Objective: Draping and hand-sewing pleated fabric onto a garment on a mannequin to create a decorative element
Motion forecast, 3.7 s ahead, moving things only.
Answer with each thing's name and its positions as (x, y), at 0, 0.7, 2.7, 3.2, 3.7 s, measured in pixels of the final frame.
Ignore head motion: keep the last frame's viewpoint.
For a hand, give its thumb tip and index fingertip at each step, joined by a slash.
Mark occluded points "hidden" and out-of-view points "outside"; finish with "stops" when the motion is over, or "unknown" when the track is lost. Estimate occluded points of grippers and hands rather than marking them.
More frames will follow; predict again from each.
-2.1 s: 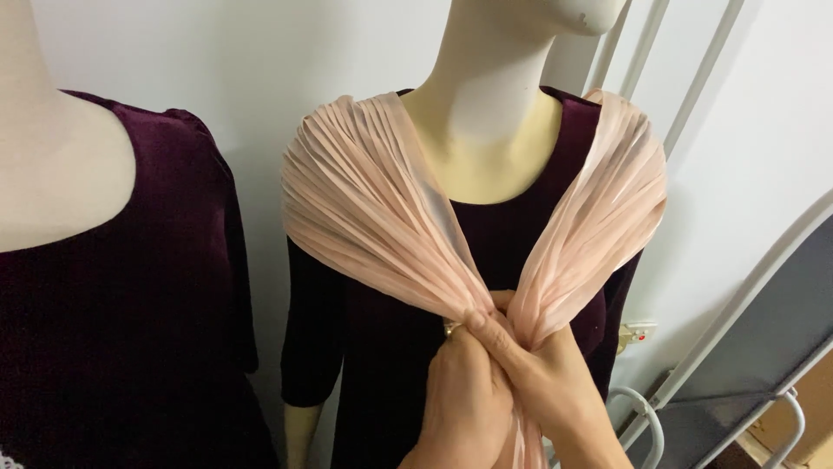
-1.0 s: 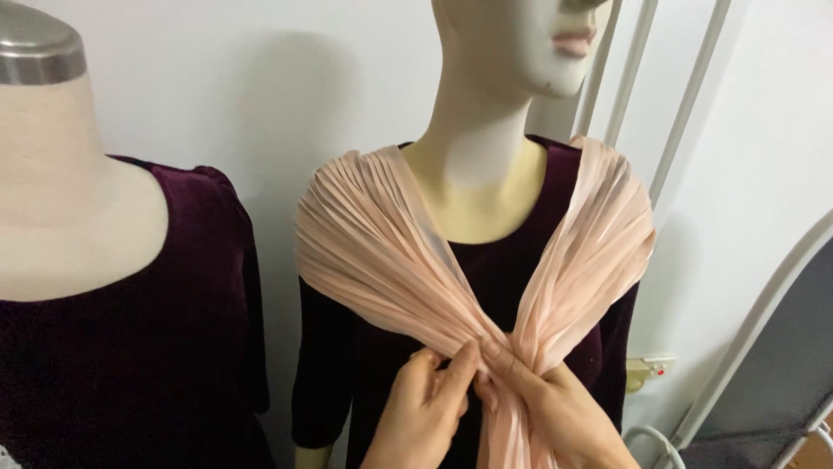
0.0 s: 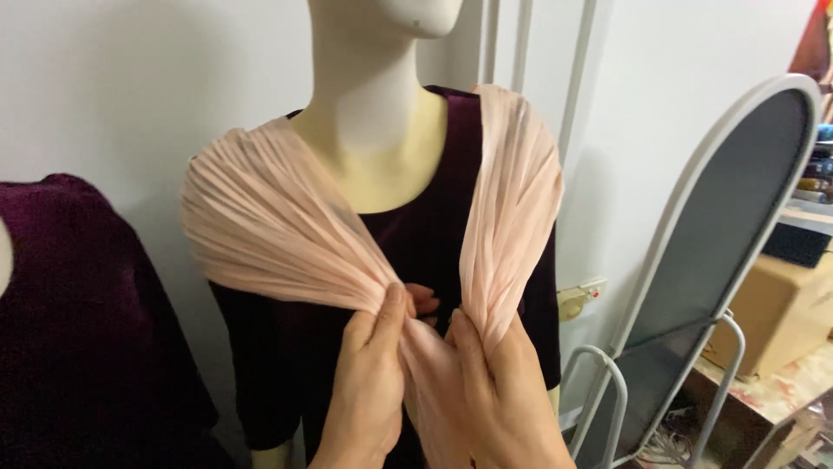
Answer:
pale pink pleated fabric: (371, 276) (373, 299) hidden (369, 307) (367, 312)
left hand: (392, 287)/(428, 303) (454, 320)/(438, 339) unknown
right hand: (458, 327)/(464, 348) (410, 370)/(431, 376) (508, 117)/(505, 144) (497, 75)/(494, 92) (490, 95)/(472, 72)

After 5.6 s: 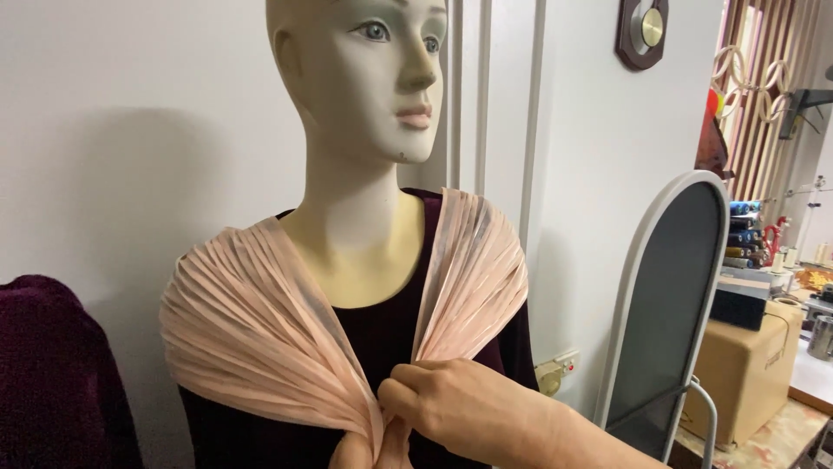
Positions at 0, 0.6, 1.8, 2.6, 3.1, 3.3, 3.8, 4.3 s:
left hand: (405, 413)/(404, 427) (401, 418)/(408, 438) (393, 417)/outside (398, 438)/(404, 463) (387, 428)/(406, 408) (391, 433)/(400, 440) (399, 438)/(391, 465) (414, 429)/(392, 443)
right hand: (411, 409)/(408, 412) (404, 430)/(380, 425) (373, 418)/(420, 466) (374, 415)/(401, 464) (386, 415)/outside (392, 423)/outside (409, 437)/outside (386, 432)/(419, 448)

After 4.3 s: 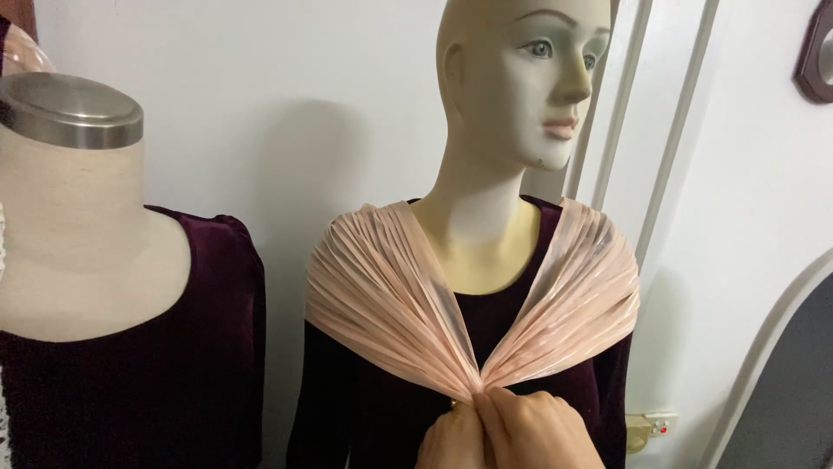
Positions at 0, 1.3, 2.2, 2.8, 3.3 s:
left hand: (501, 412)/(475, 421) (490, 400)/(497, 409) (491, 393)/(499, 423) (492, 399)/(494, 373) (492, 400)/(496, 367)
right hand: (478, 403)/(505, 428) (394, 237)/(389, 241) (426, 309)/(437, 316) (428, 326)/(445, 332) (412, 317)/(423, 315)

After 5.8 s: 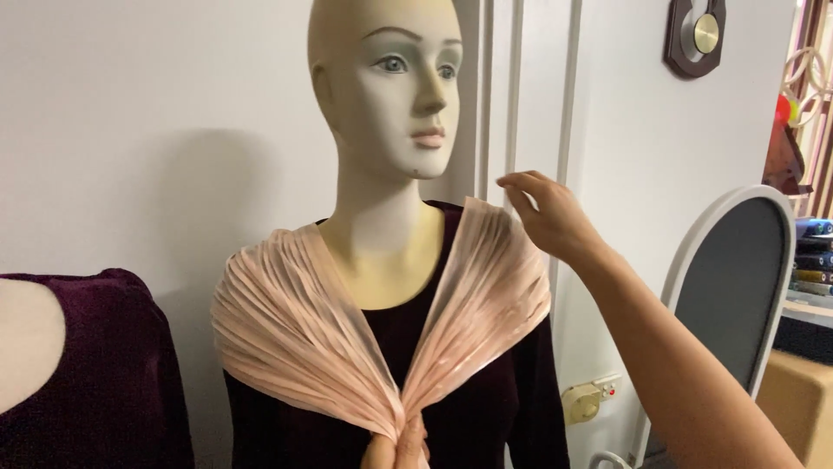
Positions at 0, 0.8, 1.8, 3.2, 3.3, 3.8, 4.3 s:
pale pink pleated fabric: (383, 406) (372, 405) (371, 406) (366, 412) (367, 412) (363, 411) (358, 427)
left hand: (413, 422)/(403, 400) (399, 416)/(400, 402) (399, 421)/(411, 408) (415, 436)/(417, 400) (426, 413)/(426, 386) (396, 417)/(380, 387) (387, 426)/(398, 387)
right hand: (511, 190)/(495, 186) (502, 197)/(483, 204) (513, 199)/(498, 200) (404, 396)/(400, 413) (406, 401)/(404, 416) (403, 403)/(393, 405) (409, 431)/(409, 468)

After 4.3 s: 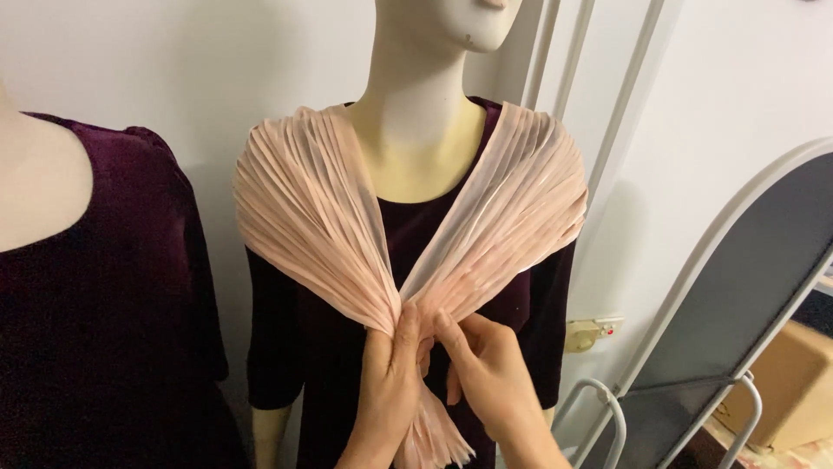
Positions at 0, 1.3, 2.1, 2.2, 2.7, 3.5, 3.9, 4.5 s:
pale pink pleated fabric: (383, 305) (378, 295) (393, 304) (397, 301) (401, 302) (397, 310) (393, 296) (394, 290)
left hand: (411, 307)/(424, 278) (401, 312)/(394, 357) (417, 332)/(412, 308) unknown
right hand: (432, 315)/(426, 348) (419, 303)/(433, 357) (420, 302)/(414, 342) (416, 299)/(434, 345) (424, 293)/(405, 302) (439, 327)/(445, 370) (427, 310)/(459, 352) (410, 307)/(450, 352)

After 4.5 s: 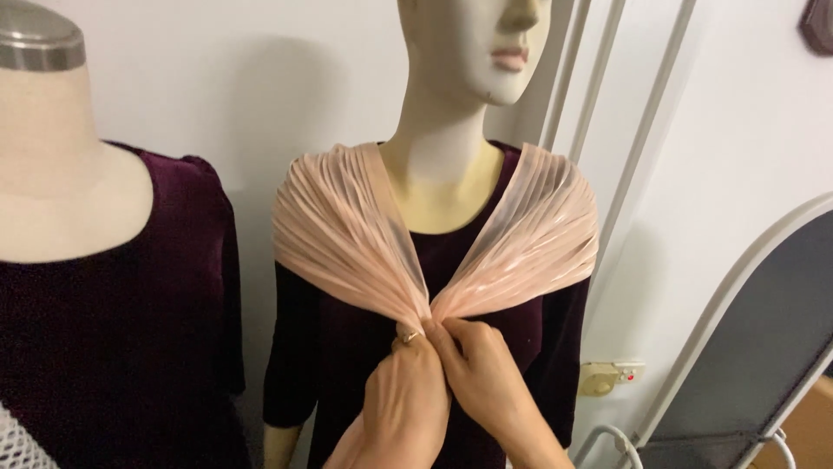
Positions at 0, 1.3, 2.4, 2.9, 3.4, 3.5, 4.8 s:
left hand: (420, 345)/(414, 339) (429, 393)/(407, 404) (443, 316)/(462, 341) (440, 323)/(437, 336) (448, 335)/(431, 352) (444, 330)/(435, 357) (443, 337)/(446, 353)
right hand: (426, 320)/(460, 364) (419, 328)/(422, 368) (445, 372)/(441, 355) unknown

